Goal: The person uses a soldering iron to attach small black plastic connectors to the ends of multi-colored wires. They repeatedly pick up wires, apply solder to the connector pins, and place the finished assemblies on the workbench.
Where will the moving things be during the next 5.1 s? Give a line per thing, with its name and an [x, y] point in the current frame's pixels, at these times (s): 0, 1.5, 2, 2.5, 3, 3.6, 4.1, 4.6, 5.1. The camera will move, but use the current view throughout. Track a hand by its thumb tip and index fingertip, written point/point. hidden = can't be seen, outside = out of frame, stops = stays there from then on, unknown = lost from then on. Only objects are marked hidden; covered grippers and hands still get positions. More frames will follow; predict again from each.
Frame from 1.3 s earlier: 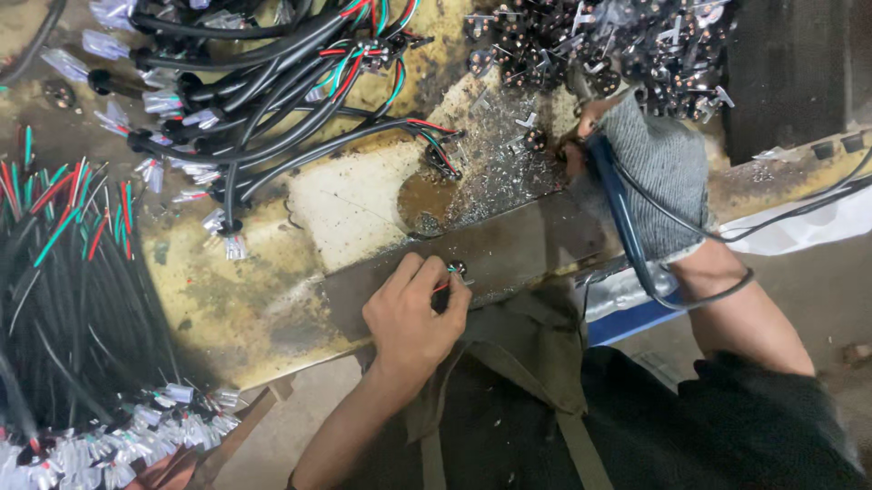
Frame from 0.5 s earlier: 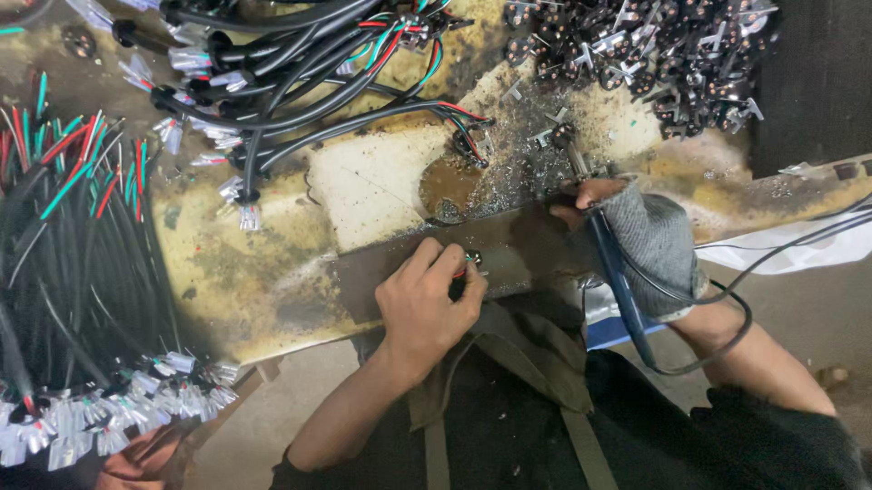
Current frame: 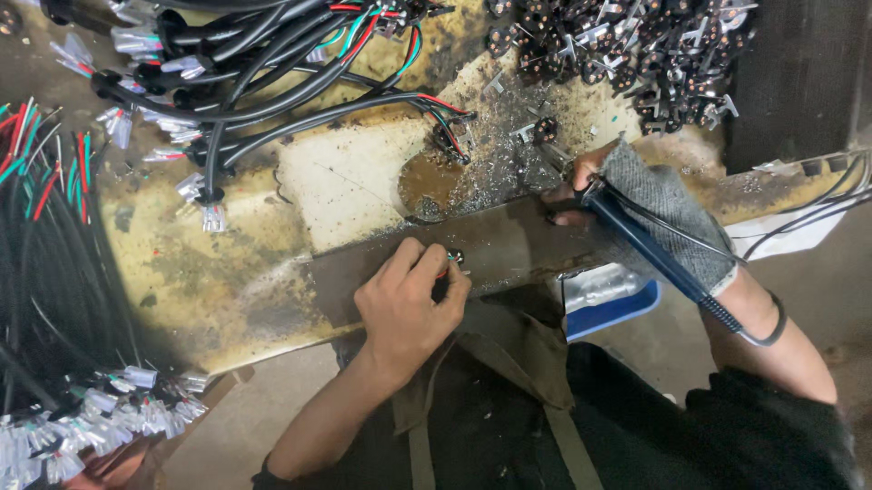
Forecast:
blue-handled soldering iron: [629, 229] [541, 287] [534, 281] [561, 268] [526, 270] [517, 264] [523, 267] [529, 259] [523, 265]
black cable with colored wires and connector: [444, 275] [433, 281] [424, 286] hidden hidden hidden hidden hidden hidden
left hand: [455, 266]/[442, 269] [446, 268]/[440, 258] [441, 292]/[412, 263] [458, 428]/[426, 372] outside/[419, 433] [469, 432]/[475, 375] outside outside [115, 306]/[102, 330]
right hand: [606, 195]/[582, 185] [484, 262]/[504, 248] [474, 264]/[514, 235] [495, 240]/[545, 223] [471, 262]/[509, 234] [458, 252]/[495, 223] [463, 244]/[505, 213] stops

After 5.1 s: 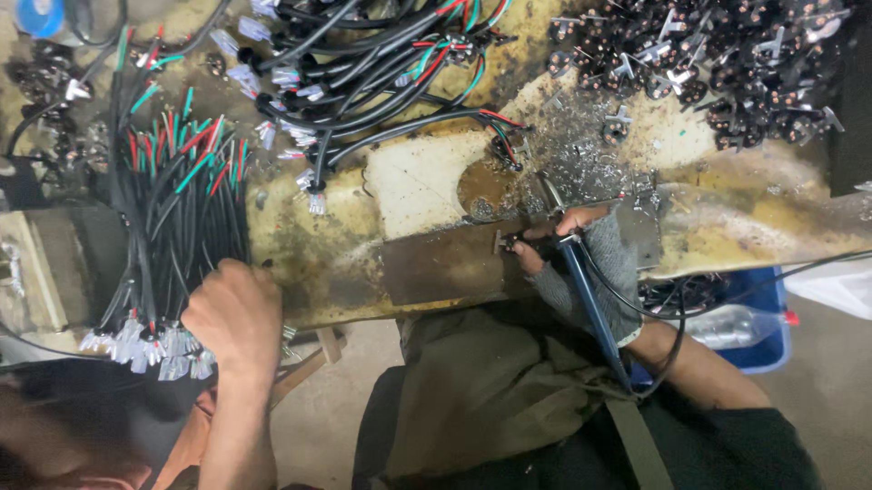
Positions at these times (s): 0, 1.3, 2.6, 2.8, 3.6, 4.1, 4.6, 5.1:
blue-handled soldering iron: [578, 275] [600, 287] [631, 287] [623, 281] [622, 297] [614, 305] [604, 313] [617, 353]
black cable with colored wires: hidden hidden [501, 274] [501, 288] [494, 286] [464, 239] [478, 288] [494, 281]
left hand: [248, 268]/[237, 284] [117, 275]/[116, 270] [515, 272]/[514, 256] [516, 277]/[513, 262] [514, 281]/[506, 272] [486, 222]/[473, 220] [509, 271]/[497, 270] [516, 272]/[502, 273]
right hand: [524, 249]/[565, 229] [558, 267]/[578, 241] [557, 262]/[599, 236] [552, 262]/[601, 231] [544, 269]/[590, 245] [557, 273]/[598, 248] [555, 295]/[590, 262] [580, 307]/[588, 299]

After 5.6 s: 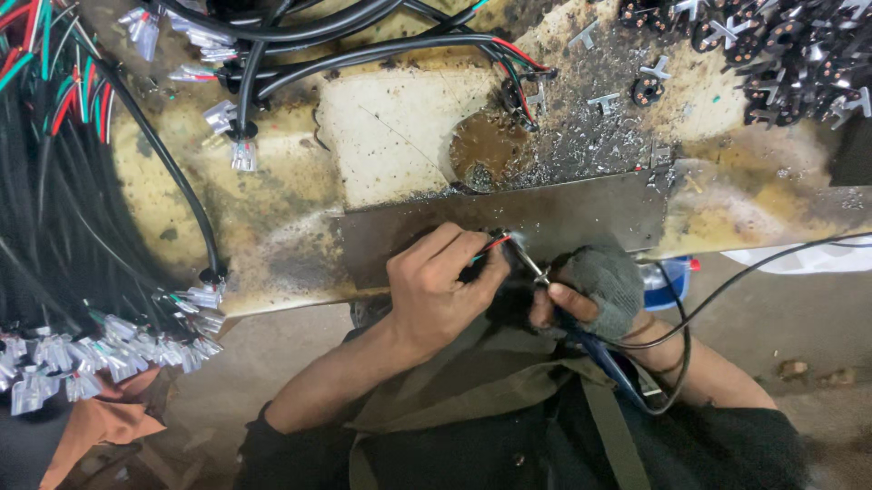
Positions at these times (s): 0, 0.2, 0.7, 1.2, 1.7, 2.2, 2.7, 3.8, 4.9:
blue-handled soldering iron: [583, 333] [612, 320] [599, 330] [618, 313] [552, 271] [570, 289] [561, 285] [582, 285] [561, 306]
black cable with colored wires: [477, 256] [479, 254] [477, 255] [476, 254] [464, 259] [467, 254] [458, 259] [450, 249] [459, 263]
small black connector with metal tab: hidden hidden hidden [505, 246] [505, 246] [505, 247] [522, 246] [519, 257] [512, 242]
left hand: [499, 249]/[487, 243] [499, 248]/[486, 244] [500, 245]/[487, 246] [498, 243]/[485, 247] [488, 246]/[477, 243] [490, 252]/[478, 247] [487, 251]/[480, 244] [480, 225]/[466, 239] [481, 250]/[467, 250]
right hand: [539, 287]/[558, 292] [563, 272]/[570, 272] [558, 283]/[571, 295] [568, 259]/[582, 260] [504, 249]/[532, 232] [548, 263]/[504, 248] [522, 250]/[514, 245] [496, 262]/[516, 245] [522, 283]/[542, 246]

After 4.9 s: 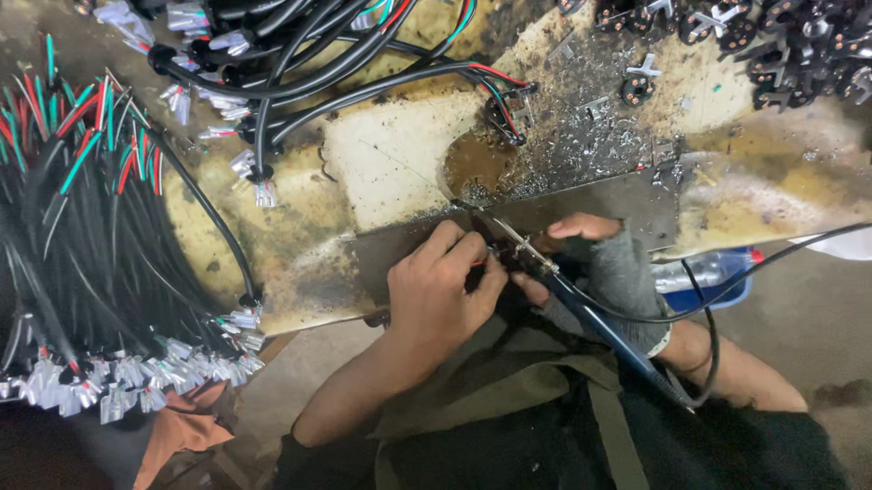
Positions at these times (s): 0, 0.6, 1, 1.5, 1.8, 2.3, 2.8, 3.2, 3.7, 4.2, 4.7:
blue-handled soldering iron: [583, 310] [593, 343] [629, 323] [616, 337] [623, 329] [624, 334] [670, 186] [683, 147] [605, 293] [636, 219] [593, 275]
black cable with colored wires: [476, 274] [490, 264] [486, 265] [485, 266] [485, 266] [486, 266] [481, 262] [484, 260] [484, 260] [508, 260] [502, 264]
small black connector with metal tab: [501, 253] [506, 248] [503, 250] [503, 252] [504, 251] [504, 250] [499, 244] [503, 243] [502, 244] [524, 243] [516, 245]
small black connector with metal tab: hidden hidden hidden hidden hidden hidden hidden hidden hidden [579, 191] [557, 205]
left hand: [496, 259]/[482, 260] [504, 257]/[489, 256] [500, 256]/[485, 254] [500, 259]/[485, 259] [500, 259]/[486, 255] [499, 256]/[486, 254] [497, 250]/[483, 251] [500, 250]/[488, 249] [500, 249]/[486, 245] [521, 249]/[508, 248] [515, 255]/[503, 254]
right hand: [542, 289]/[559, 251] [550, 296]/[561, 294] [569, 279]/[573, 286] [560, 287]/[566, 291] [560, 284]/[573, 266] [561, 295]/[573, 286] [610, 138]/[646, 136] [666, 75]/[677, 64] [587, 236]/[561, 192] [563, 201]/[610, 138] [536, 250]/[566, 229]

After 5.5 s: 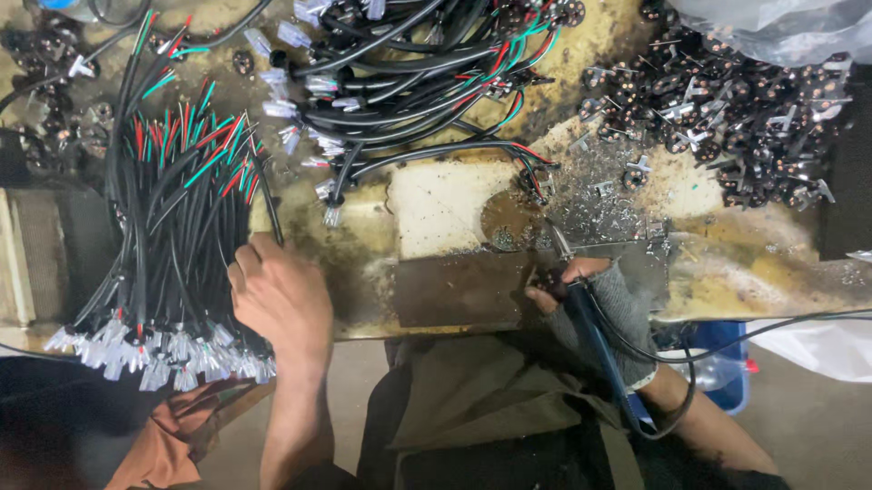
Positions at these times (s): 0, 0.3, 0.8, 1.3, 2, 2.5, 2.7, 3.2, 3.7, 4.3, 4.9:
blue-handled soldering iron: [591, 320] [624, 311] [649, 327] [665, 322] [616, 335] [597, 346] [596, 353] [611, 353] [609, 345] [632, 375] [622, 411]
black cable with colored wires: [270, 211] [303, 262] [491, 292] [507, 299] [495, 328] [491, 306] [484, 301] [488, 311] [471, 259] [488, 311] [487, 307]
left hand: [294, 243]/[270, 235] [429, 307]/[438, 287] [426, 296]/[391, 267] [342, 236]/[328, 225] [508, 335]/[501, 327] [492, 297]/[488, 289] [487, 294]/[483, 289] [511, 305]/[506, 302] [492, 249]/[481, 252] [520, 306]/[510, 304] [518, 307]/[508, 299]
right hand: [541, 296]/[567, 277] [569, 282]/[602, 270] [584, 293]/[640, 279] [600, 285]/[658, 276] [539, 302]/[592, 276] [531, 318]/[572, 301] [532, 318]/[569, 305] [533, 317]/[548, 306] [549, 316]/[584, 301] [568, 330]/[583, 314] [580, 349]/[578, 358]

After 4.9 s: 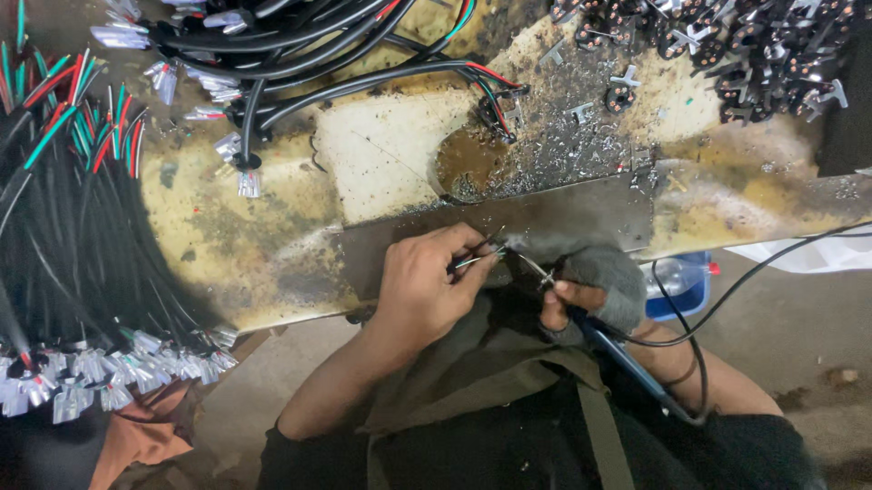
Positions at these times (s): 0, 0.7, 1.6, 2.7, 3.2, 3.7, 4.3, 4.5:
blue-handled soldering iron: [599, 338] [620, 336] [605, 316] [596, 292] [588, 274] [585, 279] [560, 292] [556, 285]
black cable with colored wires: [458, 265] [481, 264] [486, 260] [483, 260] [478, 259] [429, 217] [446, 272] [467, 255]
small black connector with metal tab: [501, 249] hidden hidden [502, 247] [503, 247] [483, 209] [488, 240] [486, 244]
left hand: [492, 256]/[480, 249] [502, 253]/[485, 251] [505, 255]/[490, 248] [503, 256]/[486, 243] [492, 261]/[488, 251] [451, 194]/[436, 209] [469, 250]/[461, 258] [472, 254]/[465, 257]
right hand: [557, 282]/[555, 290] [560, 288]/[569, 285] [559, 292]/[587, 268] [536, 258]/[548, 234] [504, 249]/[532, 235] [508, 249]/[556, 227] [499, 269]/[533, 246] [498, 274]/[524, 251]

